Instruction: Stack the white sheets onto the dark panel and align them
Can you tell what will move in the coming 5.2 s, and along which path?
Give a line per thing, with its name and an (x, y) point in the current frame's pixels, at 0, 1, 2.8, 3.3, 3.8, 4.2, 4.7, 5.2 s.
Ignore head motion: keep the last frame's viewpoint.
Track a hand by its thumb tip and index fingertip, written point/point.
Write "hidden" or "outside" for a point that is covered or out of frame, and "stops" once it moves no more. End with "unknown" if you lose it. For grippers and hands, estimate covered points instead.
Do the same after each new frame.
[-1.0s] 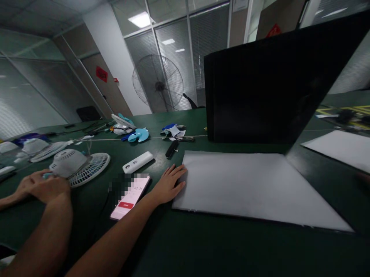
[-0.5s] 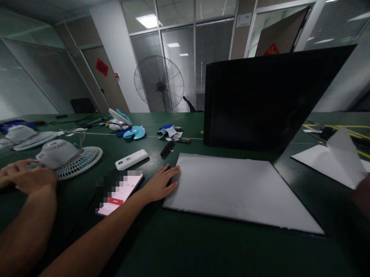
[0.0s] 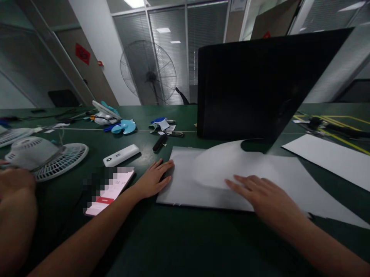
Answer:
opaque white sheet: (335, 158) (335, 158) hidden hidden (274, 175) (213, 184) (219, 181) (223, 184)
translucent white sheet: (260, 175) (231, 177) (225, 181) (225, 181) (225, 181) hidden hidden hidden
left hand: (171, 178)/(174, 164) (170, 178)/(162, 152) (172, 182)/(176, 167) unknown
right hand: (256, 194)/(229, 182) (228, 218)/(212, 203) unknown

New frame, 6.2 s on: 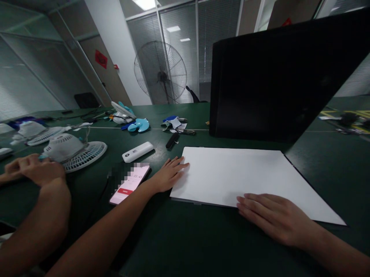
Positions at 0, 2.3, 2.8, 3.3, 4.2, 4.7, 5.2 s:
dark rectangular panel: hidden hidden hidden (311, 228) (242, 182) stops
opaque white sheet: (242, 178) hidden hidden outside hidden hidden (274, 180)

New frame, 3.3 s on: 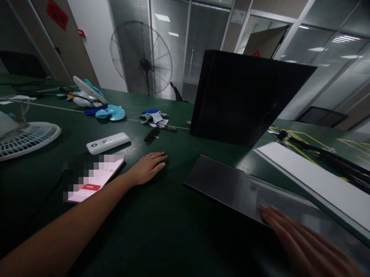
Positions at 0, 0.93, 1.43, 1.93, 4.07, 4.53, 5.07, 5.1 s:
dark rectangular panel: (260, 202) (217, 175) (217, 175) (217, 175) hidden hidden hidden hidden
opaque white sheet: (318, 175) hidden hidden (238, 174) (210, 169) (210, 169) hidden hidden
translucent white sheet: hidden hidden hidden (286, 157) hidden (251, 159) (217, 169) (216, 169)
left hand: (164, 164)/(168, 157) (167, 172)/(173, 157) (165, 173)/(170, 158) (168, 167)/(172, 155) (163, 169)/(166, 159) (166, 167)/(167, 160) stops

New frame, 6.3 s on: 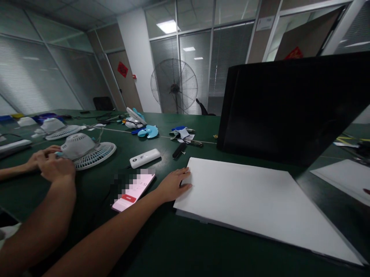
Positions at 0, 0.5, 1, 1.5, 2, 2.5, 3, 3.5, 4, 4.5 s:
translucent white sheet: hidden hidden (284, 197) (253, 197) (248, 197) (248, 197) (248, 197) hidden hidden hidden
translucent white sheet: hidden (351, 177) (351, 177) (351, 177) (351, 177) (315, 190) (298, 196) (255, 197) (249, 193) (252, 197)
left hand: (191, 185)/(192, 173) (189, 184)/(192, 175) (190, 182)/(192, 174) (191, 185)/(192, 170) (189, 181)/(194, 175) (189, 183)/(195, 175) (191, 179)/(193, 175) (193, 188)/(191, 169) (188, 178)/(187, 159) (192, 212)/(201, 190)

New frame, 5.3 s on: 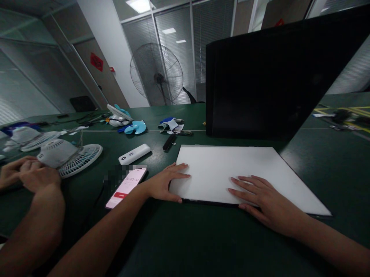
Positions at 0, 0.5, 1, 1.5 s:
left hand: (179, 203)/(190, 177) (182, 179)/(186, 167) (180, 175)/(183, 164) (180, 175)/(184, 164)
right hand: (243, 207)/(229, 190) (245, 213)/(230, 188) (245, 211)/(233, 183) (249, 210)/(236, 198)

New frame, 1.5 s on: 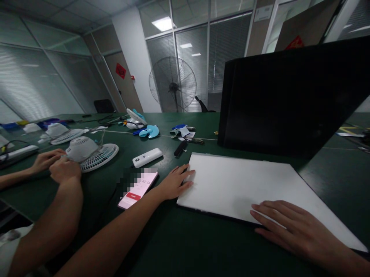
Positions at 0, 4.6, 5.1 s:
left hand: (193, 183)/(196, 171) (199, 189)/(194, 167) (198, 179)/(191, 165)

